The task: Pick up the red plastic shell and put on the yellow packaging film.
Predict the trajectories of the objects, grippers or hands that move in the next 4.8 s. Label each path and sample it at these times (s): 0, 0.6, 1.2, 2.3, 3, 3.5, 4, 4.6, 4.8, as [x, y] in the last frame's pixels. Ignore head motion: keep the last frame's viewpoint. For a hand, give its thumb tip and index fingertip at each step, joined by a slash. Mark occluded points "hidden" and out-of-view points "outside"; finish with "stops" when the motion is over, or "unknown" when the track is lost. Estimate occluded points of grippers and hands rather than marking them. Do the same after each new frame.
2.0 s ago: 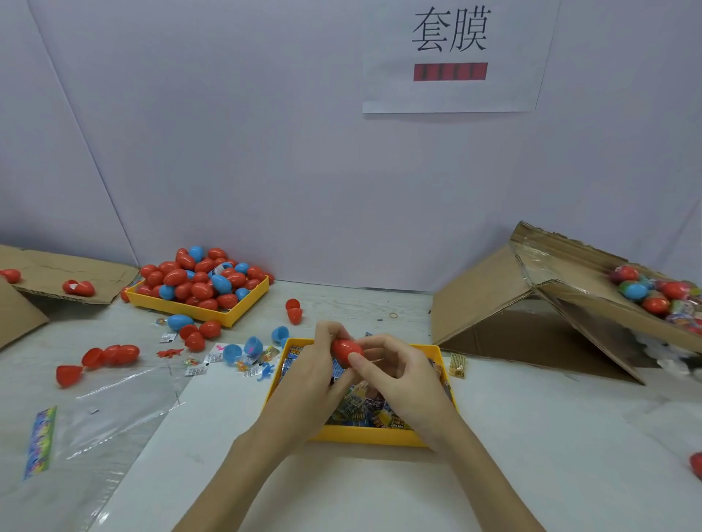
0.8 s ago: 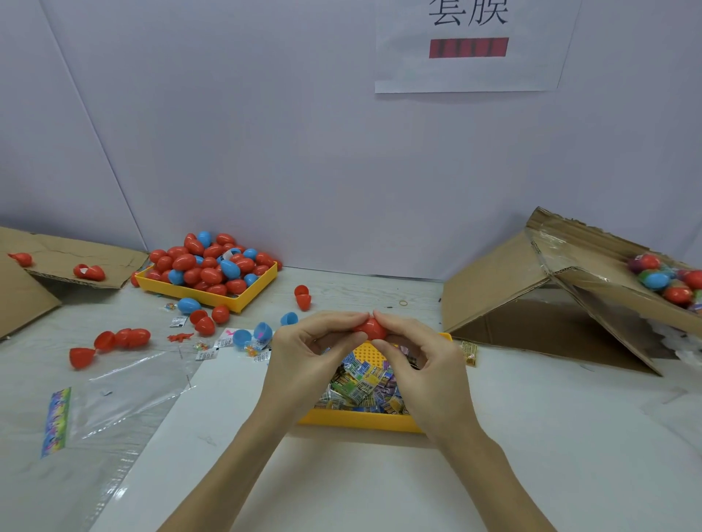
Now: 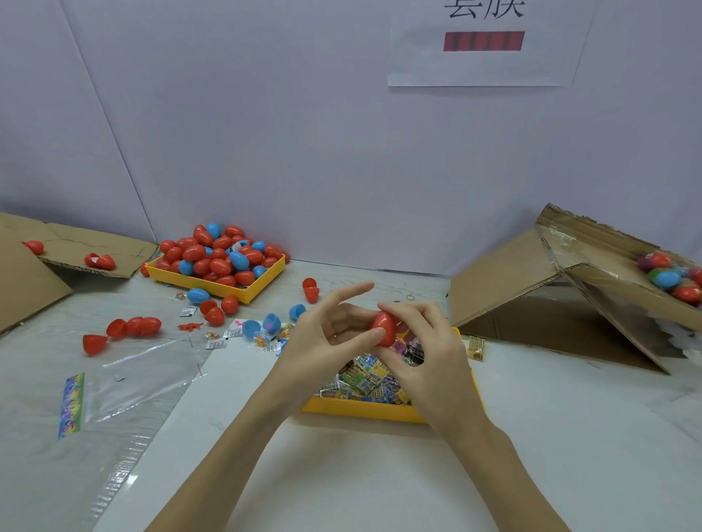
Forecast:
red plastic egg shell: [384, 329] [381, 332] [353, 318] [343, 337] [338, 338] [337, 331] [347, 342] [379, 331] [373, 325]
yellow packaging film: hidden hidden hidden [387, 340] [384, 336] [380, 331] [380, 338] [398, 325] [394, 326]
left hand: [383, 327]/[375, 281] [380, 317]/[383, 308] [348, 307]/[360, 301] [382, 331]/[378, 335] [372, 323]/[374, 336] [368, 306]/[372, 321] [380, 339]/[377, 331] [386, 335]/[379, 312] [383, 329]/[376, 311]
right hand: [370, 341]/[381, 306] [363, 342]/[381, 313] [371, 362]/[378, 356] [404, 316]/[383, 355] [395, 323]/[387, 320] [393, 327]/[392, 325] [380, 344]/[376, 330] [404, 315]/[395, 328] [402, 315]/[392, 324]

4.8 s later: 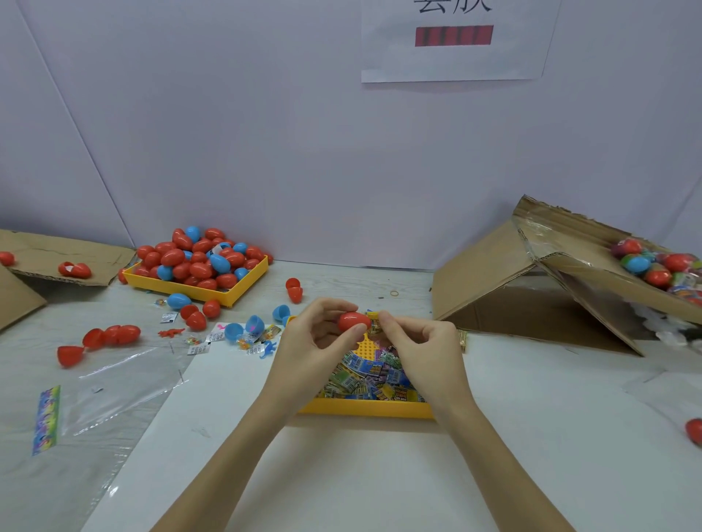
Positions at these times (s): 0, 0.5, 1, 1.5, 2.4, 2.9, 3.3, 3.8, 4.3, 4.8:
red plastic egg shell: [353, 322] [351, 318] [356, 312] [353, 313] [357, 311] [361, 313] [365, 317] [372, 317] [673, 260] hidden
left hand: [363, 326]/[356, 308] [352, 322]/[358, 296] [357, 324]/[356, 292] [354, 317]/[357, 297] [364, 324]/[355, 297] [363, 325]/[360, 289] [360, 326]/[362, 294] [349, 315]/[357, 288] [314, 294]/[329, 299] [310, 312]/[319, 309]
right hand: [382, 311]/[372, 321] [381, 311]/[370, 317] [380, 317]/[379, 302] [375, 317]/[374, 301] [375, 315]/[364, 306] [370, 306]/[352, 316] [371, 307]/[355, 313] [381, 309]/[355, 330] [469, 257]/[429, 259] [391, 314]/[369, 337]

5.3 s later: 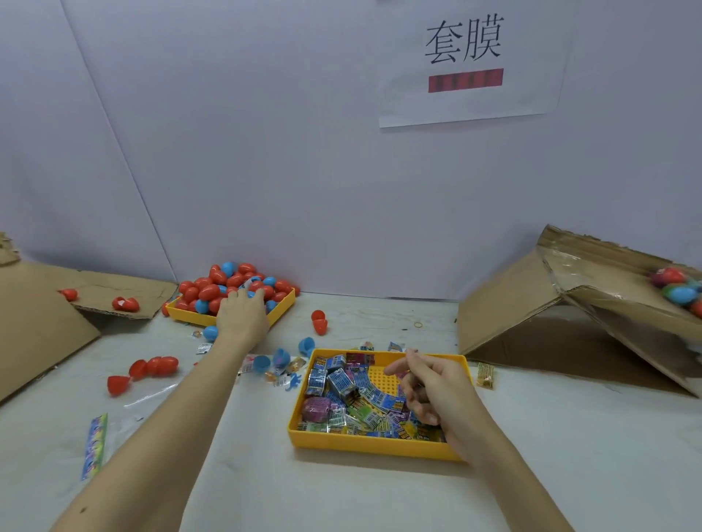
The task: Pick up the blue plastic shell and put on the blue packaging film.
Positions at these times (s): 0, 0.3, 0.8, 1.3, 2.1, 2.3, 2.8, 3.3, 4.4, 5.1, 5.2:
blue plastic egg shell: [284, 313] [311, 324] [368, 347] [379, 362] [348, 354] [345, 359] [340, 382] [342, 383] [344, 359] [370, 358] [371, 360]
blue packaging film: hidden hidden hidden hidden hidden hidden [383, 370] [387, 368] [399, 359] [397, 352] [396, 353]
left hand: [263, 302]/[260, 292] [259, 300]/[259, 296] [380, 340]/[373, 334] [371, 344]/[379, 346] [346, 344]/[354, 333] [337, 351]/[355, 347] [382, 362]/[379, 372] [377, 363]/[387, 363] [373, 367]/[360, 345] [371, 358]/[375, 339] [374, 359]/[375, 339]
right hand: [405, 351]/[385, 375] [406, 351]/[386, 374] [405, 359]/[393, 339] [375, 378]/[386, 346] [380, 394]/[385, 385] [391, 378]/[389, 379] [384, 375]/[391, 376] [390, 366]/[390, 363] [403, 353]/[393, 364] [396, 362]/[395, 349] [394, 363]/[394, 349]

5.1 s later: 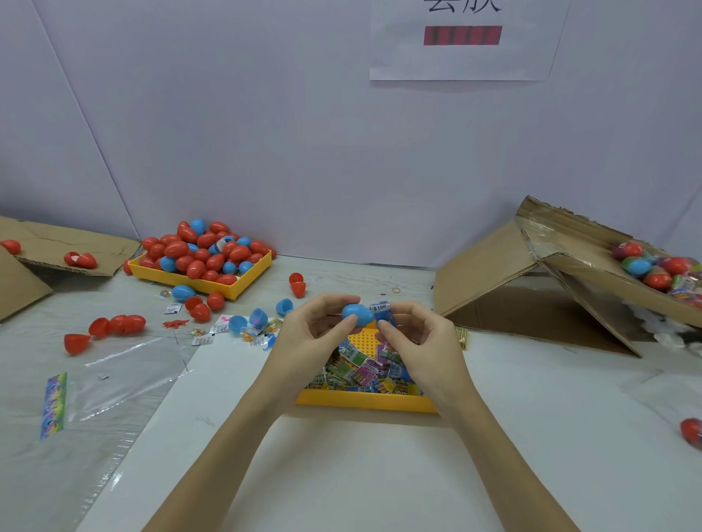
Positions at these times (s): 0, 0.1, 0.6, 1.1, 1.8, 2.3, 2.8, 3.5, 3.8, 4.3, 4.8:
blue plastic egg shell: [358, 315] [358, 316] [359, 314] [361, 315] [364, 316] [364, 314] [367, 311] [374, 316] [374, 317] [368, 319] [361, 318]
blue packaging film: [381, 312] [380, 313] [385, 307] [381, 313] [377, 312] [375, 310] [375, 319] [379, 323] [377, 322] [372, 319] [366, 317]
left hand: [355, 317]/[359, 298] [358, 318]/[359, 298] [358, 315]/[357, 298] [361, 316]/[360, 299] [364, 327]/[362, 303] [361, 323]/[364, 298] [373, 321]/[371, 292] [369, 322]/[371, 292] [368, 321]/[371, 292] [372, 329]/[370, 298] [370, 328]/[362, 291]
right hand: [380, 321]/[379, 309] [378, 322]/[379, 308] [383, 314]/[379, 309] [375, 322]/[389, 307] [378, 316]/[380, 305] [377, 315]/[378, 302] [379, 309]/[360, 311] [379, 308]/[361, 310] [376, 307]/[361, 314] [375, 308]/[348, 323] [371, 313]/[362, 315]

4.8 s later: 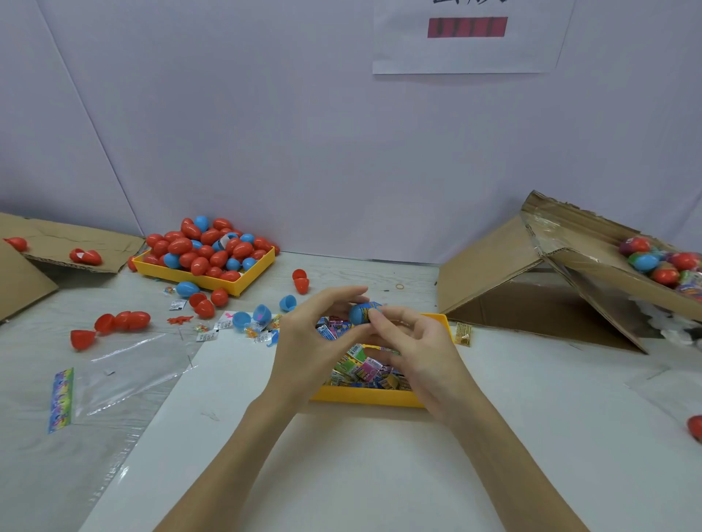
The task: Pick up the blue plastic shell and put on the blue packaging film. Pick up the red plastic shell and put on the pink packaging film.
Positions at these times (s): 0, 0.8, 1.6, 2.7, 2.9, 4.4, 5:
blue plastic egg shell: [364, 314] [372, 313] [692, 275] stops
blue packaging film: [370, 313] [372, 314] [695, 276] stops
red plastic egg shell: hidden hidden hidden [248, 269] [306, 278] [377, 318] [384, 324]
left hand: [374, 324]/[365, 287] [362, 322]/[367, 281] [317, 305]/[327, 301] [255, 270]/[247, 261] [315, 283]/[303, 262] [360, 300]/[375, 313] [380, 322]/[378, 317]
right hand: [374, 309]/[366, 311] [378, 311]/[366, 309] [416, 304]/[395, 316] [389, 319]/[382, 345] [395, 317]/[382, 325] [376, 319]/[381, 335] [376, 333]/[370, 305]

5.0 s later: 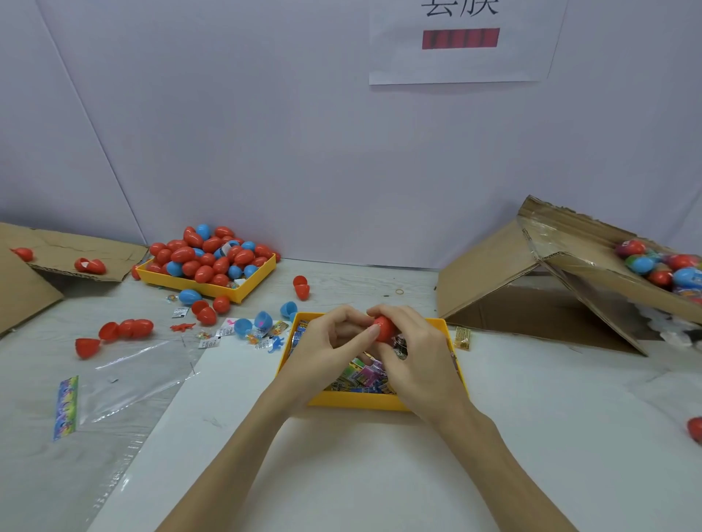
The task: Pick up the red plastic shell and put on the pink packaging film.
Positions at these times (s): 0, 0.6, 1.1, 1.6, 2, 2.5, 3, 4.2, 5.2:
red plastic egg shell: [383, 329] [348, 309] [337, 312] [341, 336] [334, 329] [350, 322] [370, 326] [373, 330] [371, 322]
pink packaging film: hidden hidden [379, 360] [380, 334] [378, 324] [397, 325] [391, 332] [391, 331] [387, 320]
left hand: [379, 327]/[377, 322] [340, 302]/[356, 291] [356, 307]/[350, 301] [378, 332]/[374, 329] [373, 321]/[365, 324] [356, 330]/[361, 310] [372, 329]/[379, 308] [375, 333]/[380, 313] [370, 328]/[370, 304]
right hand: [375, 338]/[369, 311] [383, 334]/[377, 333] [375, 354]/[375, 352] [381, 331]/[377, 330] [385, 306]/[369, 324] [395, 307]/[392, 321] [392, 311]/[391, 329] [390, 312]/[396, 334] [394, 314]/[385, 315]

